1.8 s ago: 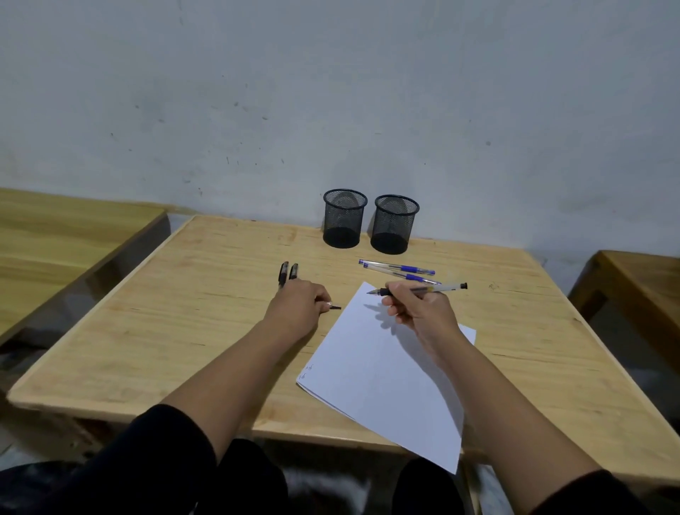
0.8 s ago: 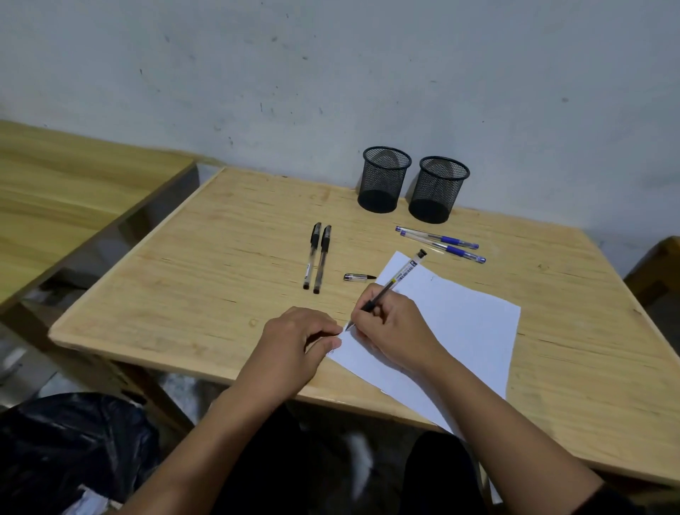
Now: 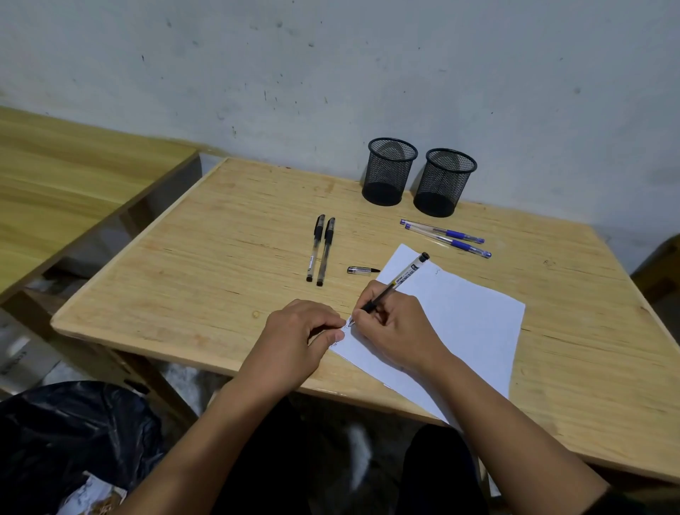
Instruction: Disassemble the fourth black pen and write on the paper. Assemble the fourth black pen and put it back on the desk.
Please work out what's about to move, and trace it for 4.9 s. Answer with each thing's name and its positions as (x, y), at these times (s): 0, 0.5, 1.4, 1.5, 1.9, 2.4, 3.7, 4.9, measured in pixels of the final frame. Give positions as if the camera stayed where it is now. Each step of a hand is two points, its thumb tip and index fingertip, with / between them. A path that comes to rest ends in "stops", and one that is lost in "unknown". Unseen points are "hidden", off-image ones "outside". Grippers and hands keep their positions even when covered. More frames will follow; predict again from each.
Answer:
black gel pen: (390, 288) (390, 286) (462, 268) (461, 261) (445, 250) (436, 247) (345, 245) (335, 246)
black pen cap: (362, 270) (362, 270) (368, 262) (370, 251) (380, 247) (381, 259) (346, 212) (340, 222)
blue gel pen: (449, 241) (449, 241) (449, 241) (449, 241) (449, 241) (449, 241) (449, 241) (428, 228)
left hand: (341, 331)/(346, 320) (340, 330)/(346, 322) (362, 262)/(365, 260) (365, 253)/(370, 249) (376, 247)/(388, 242) (370, 257)/(388, 256) (298, 241)/(291, 230) (415, 216)/(410, 206)
right hand: (355, 313)/(353, 318) (357, 310)/(355, 316) (435, 257)/(428, 262) (431, 254)/(429, 260) (416, 245)/(416, 249) (405, 245)/(408, 250) (344, 239)/(346, 234) (441, 225)/(445, 207)

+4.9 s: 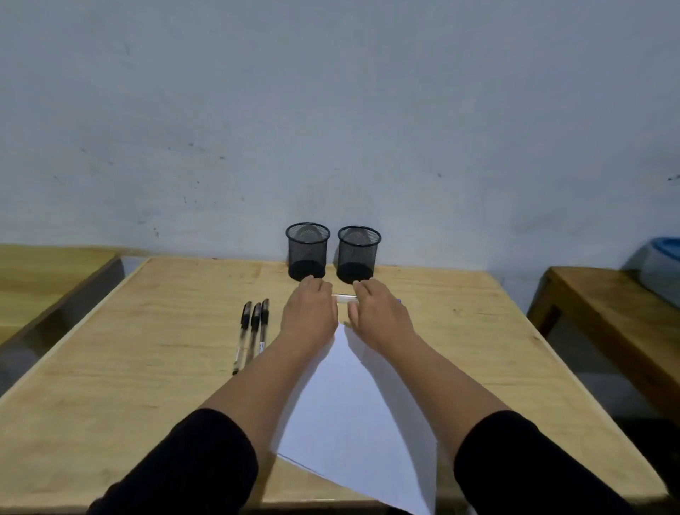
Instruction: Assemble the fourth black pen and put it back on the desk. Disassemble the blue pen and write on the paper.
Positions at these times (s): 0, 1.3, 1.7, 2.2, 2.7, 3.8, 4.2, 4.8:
blue gel pen: (346, 299) (384, 279) (342, 283) (363, 297) (391, 300) (321, 355) (316, 368) (318, 366)
blue pen cap: hidden (397, 247) (306, 272) (314, 301) (285, 293) (292, 344) stops
left hand: (332, 292)/(327, 283) (375, 260)/(373, 247) (317, 260)/(313, 265) (318, 293)/(317, 296) (283, 288)/(284, 288) (274, 418)/(277, 409) stops
right hand: (353, 298)/(356, 280) (385, 264)/(379, 268) (358, 282)/(356, 289) (335, 293)/(334, 301) (363, 295)/(362, 303) (295, 380)/(292, 392) (288, 394)/(286, 404) (291, 392)/(289, 401)

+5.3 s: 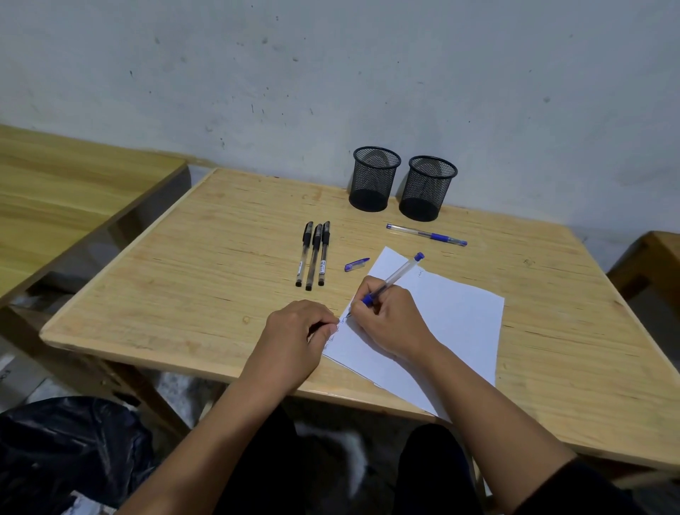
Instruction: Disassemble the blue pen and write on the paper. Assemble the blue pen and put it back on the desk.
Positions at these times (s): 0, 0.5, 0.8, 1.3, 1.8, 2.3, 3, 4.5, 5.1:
blue gel pen: (385, 286) (452, 271) (461, 264) (444, 253) (453, 250) (406, 252) (485, 274) stops
blue pen cap: (357, 263) (361, 261) (362, 257) (382, 251) (388, 255) (377, 221) (480, 241) hidden hidden
blue gel pen: (426, 235) (426, 235) (426, 235) (426, 235) (426, 235) (426, 235) (426, 235) (428, 234) (475, 232)
blue pen cap: (457, 242) (457, 242) (457, 242) (457, 242) (457, 242) (457, 242) (457, 242) hidden (427, 245)
left hand: (332, 325)/(337, 321) (362, 258)/(361, 246) (357, 255)/(356, 253) (373, 249)/(384, 247) (379, 249)/(391, 252) (365, 206)/(386, 203) (428, 271)/(424, 258) (408, 221)/(407, 222) (442, 247)/(440, 225)
right hand: (356, 304)/(354, 312) (418, 264)/(403, 263) (429, 258)/(423, 261) (413, 248)/(410, 253) (414, 247)/(414, 254) (417, 270)/(411, 261) (482, 275)/(483, 262) (444, 235)/(436, 234) (443, 236)/(441, 238)

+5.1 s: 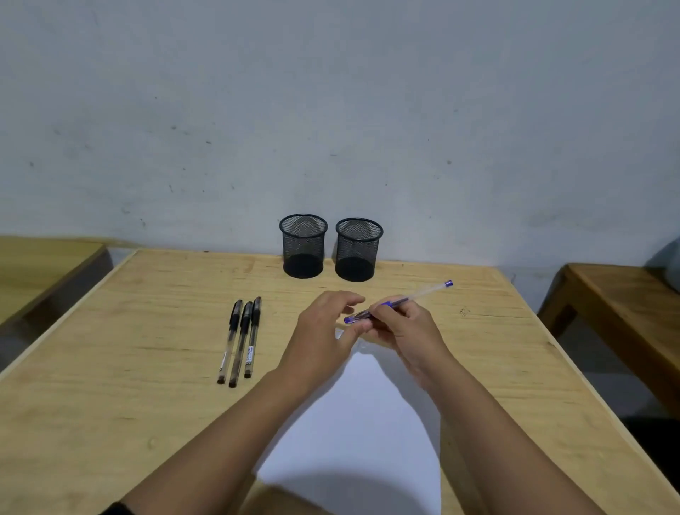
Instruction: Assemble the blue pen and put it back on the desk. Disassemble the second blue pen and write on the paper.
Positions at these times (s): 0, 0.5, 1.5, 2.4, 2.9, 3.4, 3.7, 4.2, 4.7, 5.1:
blue gel pen: (398, 302) (380, 344) (386, 365) (317, 370) (317, 371) (319, 369) (319, 369) (360, 355) (365, 335) (358, 331)
blue pen cap: (356, 317) (316, 340) (289, 352) (279, 358) (279, 358) (279, 358) (279, 358) (277, 355) (294, 333) (305, 339)
left hand: (369, 321)/(365, 296) (321, 337)/(330, 330) (281, 344)/(282, 330) (268, 421)/(271, 410) (267, 423)/(270, 415) (266, 422)/(270, 417) (267, 421)/(270, 412) (275, 355)/(274, 336) (283, 334)/(290, 329) (294, 336)/(307, 333)
right hand: (370, 307)/(368, 310) (345, 337)/(344, 342) (356, 360)/(350, 356) (290, 392)/(284, 402) (289, 395)/(284, 406) (292, 392)/(287, 403) (292, 390)/(288, 401) (327, 353)/(319, 353) (336, 331)/(335, 339) (328, 330)/(330, 341)

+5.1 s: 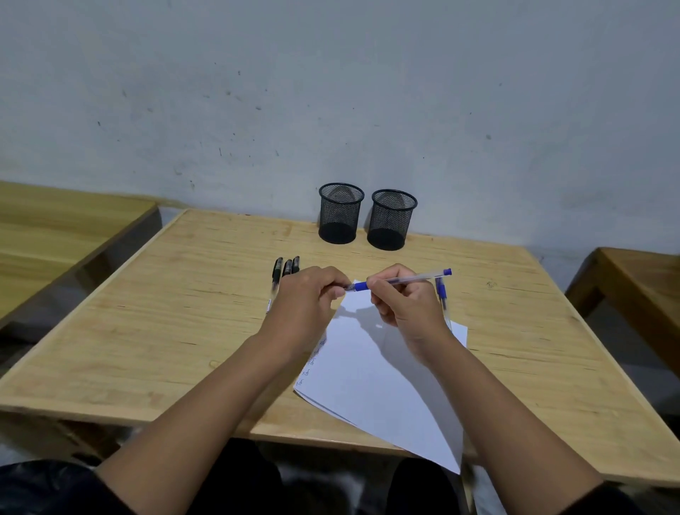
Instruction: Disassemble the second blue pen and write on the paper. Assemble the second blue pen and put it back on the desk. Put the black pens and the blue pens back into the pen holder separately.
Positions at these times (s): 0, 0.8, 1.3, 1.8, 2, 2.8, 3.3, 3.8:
black gel pen: (295, 265) (295, 265) (295, 265) (295, 265) (295, 265) (298, 275) (317, 270) (325, 273)
black pen cap: (296, 262) (296, 262) (296, 262) (296, 262) (296, 262) (296, 264) (321, 264) (330, 268)
pair of black gel pens: (278, 278) (278, 278) (278, 278) (278, 278) (278, 278) (287, 275) (311, 272) (317, 274)
blue gel pen: (444, 306) (444, 306) (444, 306) (444, 306) (444, 306) (441, 292) (428, 290) (427, 292)
blue pen cap: (439, 284) (439, 284) (439, 284) (439, 284) (439, 284) (437, 281) (417, 277) (416, 280)
blue gel pen: (397, 280) (377, 306) (468, 309) (455, 309) (454, 306) (448, 293) (435, 289) (434, 293)
blue pen cap: (346, 288) (354, 269) (464, 275) (450, 284) (451, 285) (445, 282) (425, 277) (423, 279)
left hand: (336, 284)/(348, 283) (348, 254)/(363, 253) (417, 303)/(413, 289) (415, 306)/(411, 295) (414, 305)/(408, 291) (306, 277)/(288, 256) (317, 274)/(314, 247) (324, 277)/(321, 250)
right hand: (369, 280)/(371, 287) (383, 319)/(377, 307) (473, 320)/(465, 322) (461, 315)/(456, 322) (454, 300)/(460, 295) (429, 288)/(449, 269) (427, 288)/(432, 282) (419, 289)/(423, 271)

